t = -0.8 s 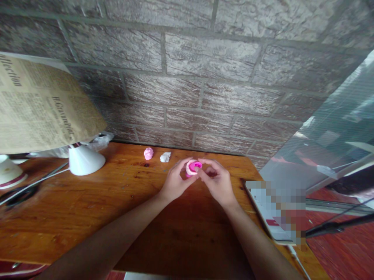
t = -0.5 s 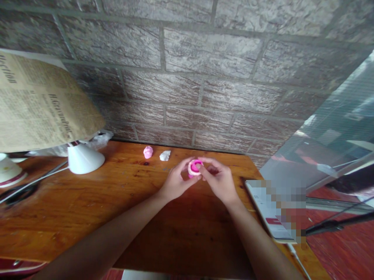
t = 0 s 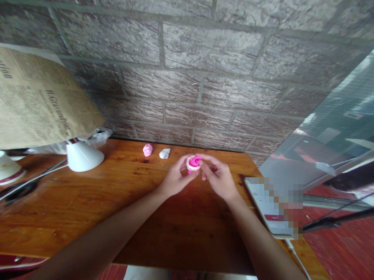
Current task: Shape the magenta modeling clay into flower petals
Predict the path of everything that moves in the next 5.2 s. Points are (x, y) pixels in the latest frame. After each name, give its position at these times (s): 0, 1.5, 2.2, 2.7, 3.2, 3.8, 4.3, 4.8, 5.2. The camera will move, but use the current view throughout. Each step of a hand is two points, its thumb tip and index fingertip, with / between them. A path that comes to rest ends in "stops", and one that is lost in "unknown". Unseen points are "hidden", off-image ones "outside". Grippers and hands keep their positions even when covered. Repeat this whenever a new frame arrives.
magenta modeling clay: (195, 161) (193, 159) (200, 160) (200, 164) (192, 173) (186, 174) (191, 166) (192, 173) (189, 175)
left hand: (199, 174)/(196, 158) (198, 172)/(194, 158) (201, 175)/(198, 160) (189, 175)/(188, 158) (201, 181)/(201, 159) (195, 172)/(197, 168) (199, 177)/(200, 159) (203, 180)/(198, 172) (205, 184)/(203, 172)
right hand: (199, 164)/(195, 157) (203, 160)/(200, 156) (200, 162)/(201, 153) (202, 159)/(200, 159) (192, 167)/(192, 168) (188, 171)/(184, 175) (193, 165)/(192, 172) (196, 161)/(191, 172) (190, 169)/(188, 170)

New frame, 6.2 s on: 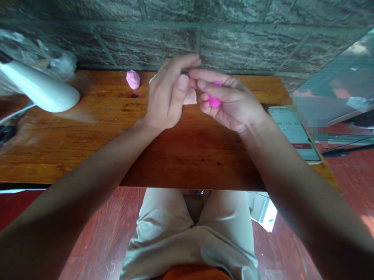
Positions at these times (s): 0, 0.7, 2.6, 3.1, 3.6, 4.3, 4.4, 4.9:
magenta modeling clay: (215, 96) (215, 108) (219, 104) (210, 100) (207, 102) (210, 104) (214, 107) (200, 105)
left hand: (185, 81)/(206, 58) (218, 100)/(229, 83) (219, 107)/(232, 86) (223, 116)/(226, 88) (219, 110)/(222, 101) (216, 110)/(223, 94) (220, 121)/(224, 101) (222, 115)/(203, 110)
right hand: (195, 70)/(190, 72) (210, 54)/(200, 86) (217, 58)/(205, 86) (216, 68)/(209, 69) (223, 69)/(206, 80) (216, 64)/(204, 79) (216, 65)/(206, 79) (210, 61)/(195, 84)

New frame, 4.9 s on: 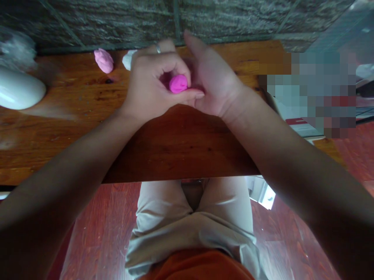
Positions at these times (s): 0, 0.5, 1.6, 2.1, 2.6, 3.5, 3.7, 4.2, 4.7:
magenta modeling clay: (178, 83) (168, 75) (177, 60) (173, 54) (169, 57) (163, 47) (162, 44) (162, 37) (164, 38)
left hand: (206, 93)/(184, 90) (193, 83)/(175, 77) (178, 43)/(184, 56) (174, 34)/(175, 62) (182, 58)/(183, 69) (171, 29)/(174, 64) (173, 30)/(175, 63) (173, 35)/(177, 65) (175, 41)/(182, 58)
right hand: (183, 21)/(167, 55) (161, 24)/(158, 68) (174, 32)/(162, 49) (172, 34)/(168, 51) (173, 42)/(172, 53) (171, 54)/(170, 51) (173, 42)/(173, 55) (177, 38)/(175, 55) (179, 38)/(176, 53)

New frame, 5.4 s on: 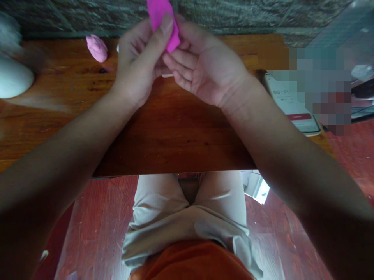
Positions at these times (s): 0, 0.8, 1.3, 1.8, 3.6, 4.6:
magenta modeling clay: (164, 22) (165, 28) (162, 31) (162, 31) (168, 35) (156, 37)
left hand: (166, 17)/(177, 37) (163, 20)/(173, 38) (166, 23)/(178, 33) (168, 30)/(181, 32) (179, 83)/(174, 24) (155, 6)/(173, 32)
right hand: (177, 17)/(171, 39) (173, 21)/(171, 45) (170, 20)/(169, 50) (173, 28)/(169, 53) (177, 25)/(171, 54) (163, 25)/(166, 49)

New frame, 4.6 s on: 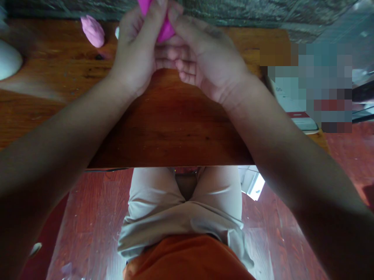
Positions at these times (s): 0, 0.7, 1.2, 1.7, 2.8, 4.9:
magenta modeling clay: (159, 19) (161, 18) (168, 22) (169, 26) (176, 38) (172, 26)
left hand: outside/(177, 15) (183, 1)/(183, 30) outside/(178, 27) (172, 1)/(179, 25) (179, 15)/(186, 55) outside/(185, 50)
right hand: (167, 5)/(169, 33) outside/(181, 33) outside/(184, 29) (175, 5)/(190, 38) outside/(177, 50) unknown

